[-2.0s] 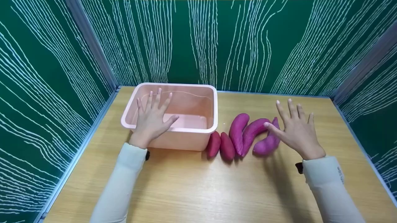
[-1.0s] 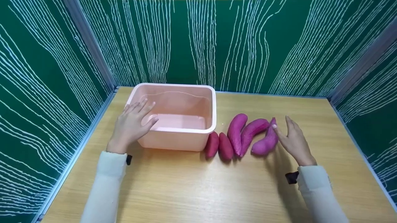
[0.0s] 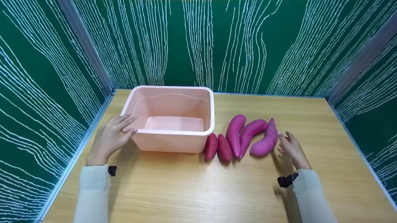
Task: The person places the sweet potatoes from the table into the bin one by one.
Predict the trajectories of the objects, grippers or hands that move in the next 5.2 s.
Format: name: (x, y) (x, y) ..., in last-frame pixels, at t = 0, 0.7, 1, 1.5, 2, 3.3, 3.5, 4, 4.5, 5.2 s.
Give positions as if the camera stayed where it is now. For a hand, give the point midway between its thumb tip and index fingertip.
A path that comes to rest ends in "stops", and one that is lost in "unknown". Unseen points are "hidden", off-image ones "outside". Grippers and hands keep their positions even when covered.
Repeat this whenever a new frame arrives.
purple sweet potato with bulbous end and pointed tip: (269, 141) (269, 141) (268, 140) (269, 140) (269, 139) (271, 135) (270, 133) (266, 128) (260, 122) (251, 117)
left hand: (145, 122) (142, 129) stops
right hand: (291, 130) (288, 135) (284, 136) (283, 137) (283, 138) (283, 133) (283, 131) (279, 125) (273, 119) (264, 113)

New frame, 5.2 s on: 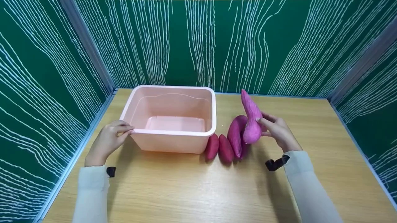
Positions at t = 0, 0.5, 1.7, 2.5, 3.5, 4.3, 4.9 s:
purple sweet potato with bulbous end and pointed tip: (253, 118) (247, 112) (233, 106) (219, 101) (201, 98) (190, 100) (186, 101)
right hand: (266, 114) (261, 109) (244, 101) (231, 97) (212, 94) (199, 95) (195, 97)

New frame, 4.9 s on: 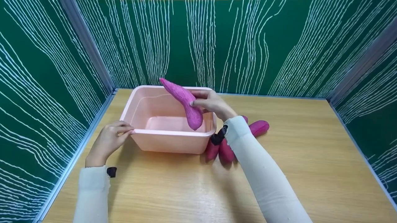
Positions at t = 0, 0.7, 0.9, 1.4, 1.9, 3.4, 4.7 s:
purple sweet potato with bulbous end and pointed tip: (187, 102) (184, 105) (184, 106) (185, 107) (184, 107) (179, 117) (179, 117)
right hand: (196, 97) (194, 102) (195, 103) (196, 105) (195, 105) (217, 97) (260, 116)

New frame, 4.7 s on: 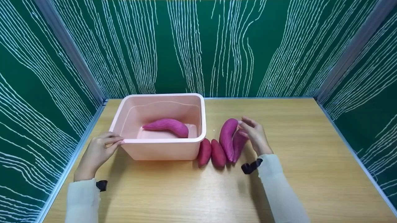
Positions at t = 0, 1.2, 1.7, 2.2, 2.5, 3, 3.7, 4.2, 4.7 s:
right hand: (249, 118) (250, 134) (247, 137) (247, 137) (247, 137) (250, 136) (252, 136) stops

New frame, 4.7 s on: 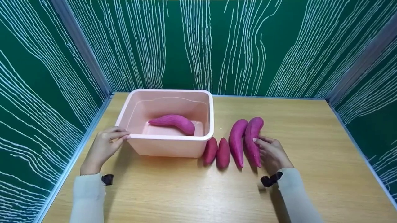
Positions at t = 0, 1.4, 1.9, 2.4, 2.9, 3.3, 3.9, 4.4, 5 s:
long curved magenta sweet potato: (252, 139) (244, 129) (241, 125) (236, 121) (228, 117) (221, 115) (211, 113) (203, 111) (192, 110)
right hand: (262, 136) (255, 126) (251, 120) (246, 116) (240, 114) (232, 111) (222, 109) (213, 108) (202, 107)

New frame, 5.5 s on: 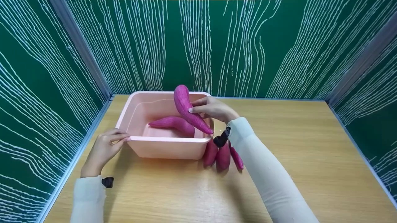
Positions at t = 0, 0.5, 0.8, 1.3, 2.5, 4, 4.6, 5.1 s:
long curved magenta sweet potato: (187, 111) (184, 110) (183, 110) (181, 109) (170, 134) stops
right hand: (196, 108) (193, 107) (192, 107) (189, 106) (194, 104) (223, 103) (232, 115) (238, 120)

